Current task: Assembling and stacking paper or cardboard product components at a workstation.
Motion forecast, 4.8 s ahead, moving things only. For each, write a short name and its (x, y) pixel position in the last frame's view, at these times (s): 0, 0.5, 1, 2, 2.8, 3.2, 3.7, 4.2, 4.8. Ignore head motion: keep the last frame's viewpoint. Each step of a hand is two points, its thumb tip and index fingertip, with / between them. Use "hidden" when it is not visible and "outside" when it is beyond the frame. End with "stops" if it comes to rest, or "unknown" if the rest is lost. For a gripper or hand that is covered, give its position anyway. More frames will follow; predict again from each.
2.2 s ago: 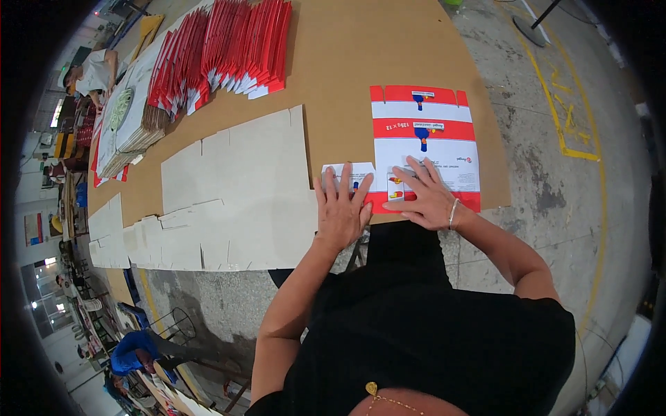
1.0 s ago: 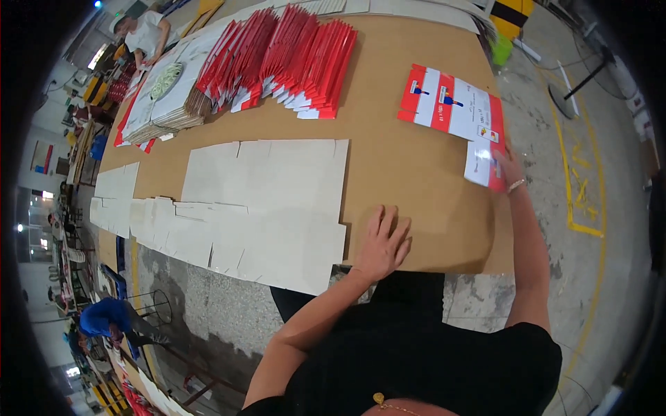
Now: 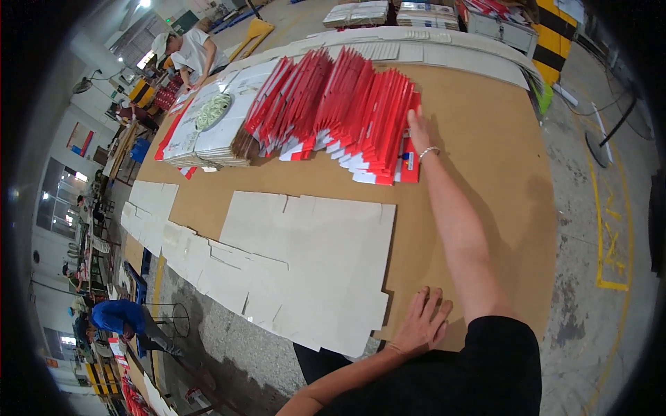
red and white printed carton blank: (410, 146) (372, 143) hidden hidden hidden hidden hidden hidden hidden
red and white printed carton blank: (312, 268) (312, 268) (312, 268) (312, 268) (326, 272) (433, 303) (446, 298) (453, 300) (456, 276)
left hand: (442, 323)/(445, 302) (419, 300)/(426, 278) (343, 130)/(333, 105) outside (325, 391)/(319, 384) (414, 354)/(430, 328) (433, 345)/(449, 332) (428, 340)/(452, 325) (436, 370)/(447, 348)
right hand: (394, 114)/(407, 107) (349, 130)/(376, 110) (348, 138)/(375, 115) (386, 180)/(396, 157) (394, 329)/(373, 323) (492, 348)/(494, 339) (468, 335)/(472, 323) (455, 359)/(459, 356) (458, 342)/(454, 325)

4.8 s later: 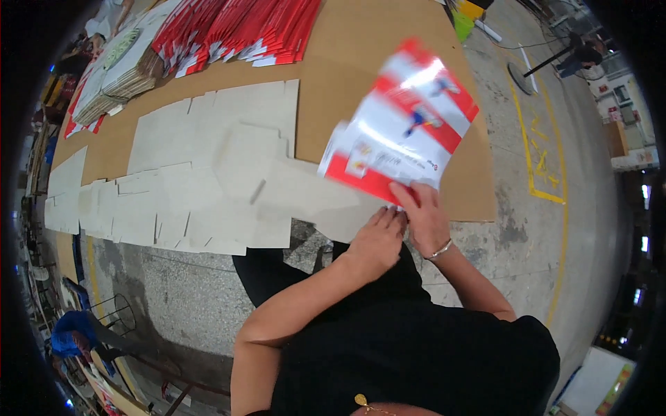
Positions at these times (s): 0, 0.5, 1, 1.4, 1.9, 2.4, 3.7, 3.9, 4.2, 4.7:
red and white printed carton blank: (395, 151) (392, 175) (418, 171) (418, 169) (425, 165) (425, 166) (421, 74) (390, 88) (321, 35) (314, 29)
left hand: (396, 255)/(404, 224) (322, 235)/(329, 199) (348, 206)/(348, 182) (299, 208)/(308, 167) (341, 196)/(358, 165) (368, 205)/(371, 175) (384, 200)/(383, 171) (387, 199)/(385, 169) stops
right hand: (415, 216)/(406, 193) (388, 220)/(373, 198) (412, 220)/(405, 194) (418, 227)/(412, 191) (413, 222)/(398, 203) (407, 228)/(392, 219) (457, 104)/(461, 91) (442, 87)/(439, 63) (339, 42)/(351, 34) (318, 32)/(317, 42)

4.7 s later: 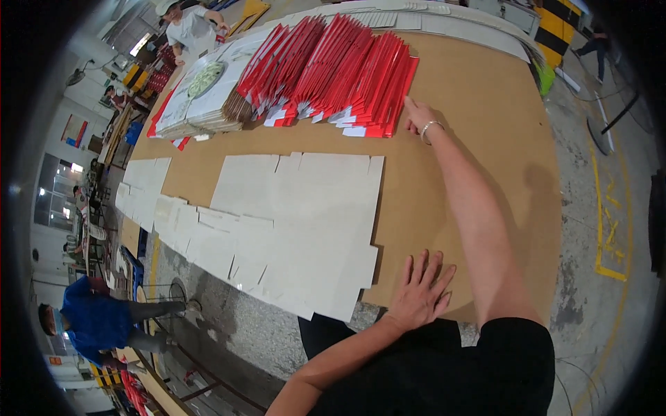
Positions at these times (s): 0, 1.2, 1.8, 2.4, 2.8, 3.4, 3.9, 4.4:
red and white printed carton blank: (302, 231) (379, 239) (399, 265) (423, 262) (427, 267) (320, 232) (331, 149) (443, 262)
left hand: (450, 295)/(455, 266) (423, 367)/(437, 349) (350, 338)/(353, 331) (319, 297)/(336, 302) (332, 301)/(341, 292) (204, 252)/(205, 242) (203, 242)/(206, 236) (424, 317)/(452, 270)
right hand: (408, 99)/(407, 107) (444, 310)/(439, 287) (480, 316)/(478, 310) (506, 314)/(505, 312) (513, 317)/(512, 312) (425, 298)/(398, 296) (504, 275)/(502, 257) (513, 313)/(511, 305)

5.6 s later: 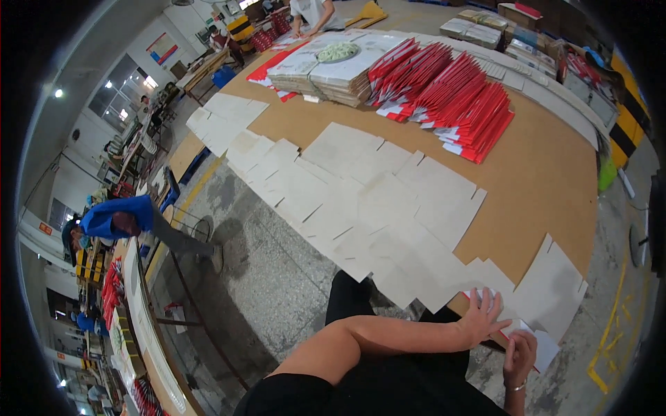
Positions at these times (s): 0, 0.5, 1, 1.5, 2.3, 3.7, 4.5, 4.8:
red and white printed carton blank: (489, 291) (512, 313) (513, 273) (509, 272) (522, 284) (535, 296) (522, 291) (518, 297)
left hand: (488, 332)/(511, 316) (495, 355)/(519, 335) (457, 286)/(462, 266) (221, 83)/(216, 77) (457, 333)/(478, 286) (474, 296)/(476, 273) (450, 252)/(443, 220) (431, 251)/(432, 246)
right hand: (509, 345)/(510, 344) (523, 345)/(529, 341) (506, 321)/(514, 293) (477, 310)/(484, 280) (506, 328)/(515, 303) (502, 331)/(514, 312) (488, 326)/(507, 299) (485, 331)/(497, 307)

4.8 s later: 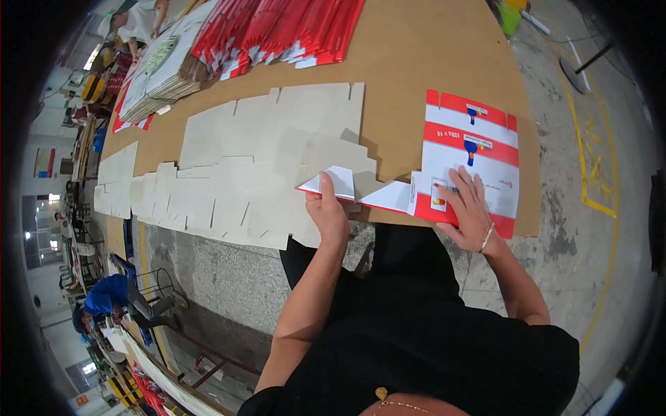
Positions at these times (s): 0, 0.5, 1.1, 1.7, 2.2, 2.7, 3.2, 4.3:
red and white printed carton blank: (456, 170) (458, 170) (458, 169) (459, 169) (457, 168) (475, 81) (425, 57) hidden
left hand: (330, 177)/(331, 170) (348, 191)/(346, 167) (397, 215)/(404, 181) (396, 207)/(403, 178) (404, 202)/(415, 172) (427, 225)/(438, 196) (436, 224)/(437, 187) (431, 216)/(431, 190)
right hand: (441, 221)/(439, 191) (439, 220)/(421, 208) (435, 223)/(415, 215) (437, 225)/(416, 219) (437, 227)/(422, 209) (507, 120)/(511, 104) (470, 63)/(467, 49) (142, 323)/(107, 326)

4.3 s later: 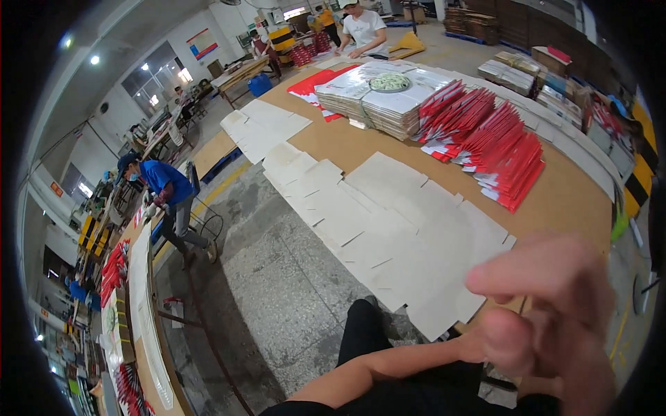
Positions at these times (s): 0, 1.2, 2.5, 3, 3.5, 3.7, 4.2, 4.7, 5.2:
red and white printed carton blank: (427, 255) (489, 320) (519, 351) (533, 330) (515, 307) (515, 317) (533, 321) (528, 325) (526, 324)
left hand: (495, 364)/(507, 346) (470, 364)/(494, 344) (485, 371)/(497, 348) (490, 378)/(509, 356) (450, 340)/(466, 305) (454, 332)/(471, 312) (476, 312)/(487, 300) (463, 334)/(471, 323) (464, 282)/(455, 252)
right hand: (532, 309)/(536, 295) (520, 392)/(525, 387) (498, 381)/(495, 373) (522, 358)/(534, 348) (487, 343)/(499, 314) (491, 349)/(501, 325) (507, 360)/(513, 340) (500, 356)/(514, 333) (496, 360)/(510, 334)

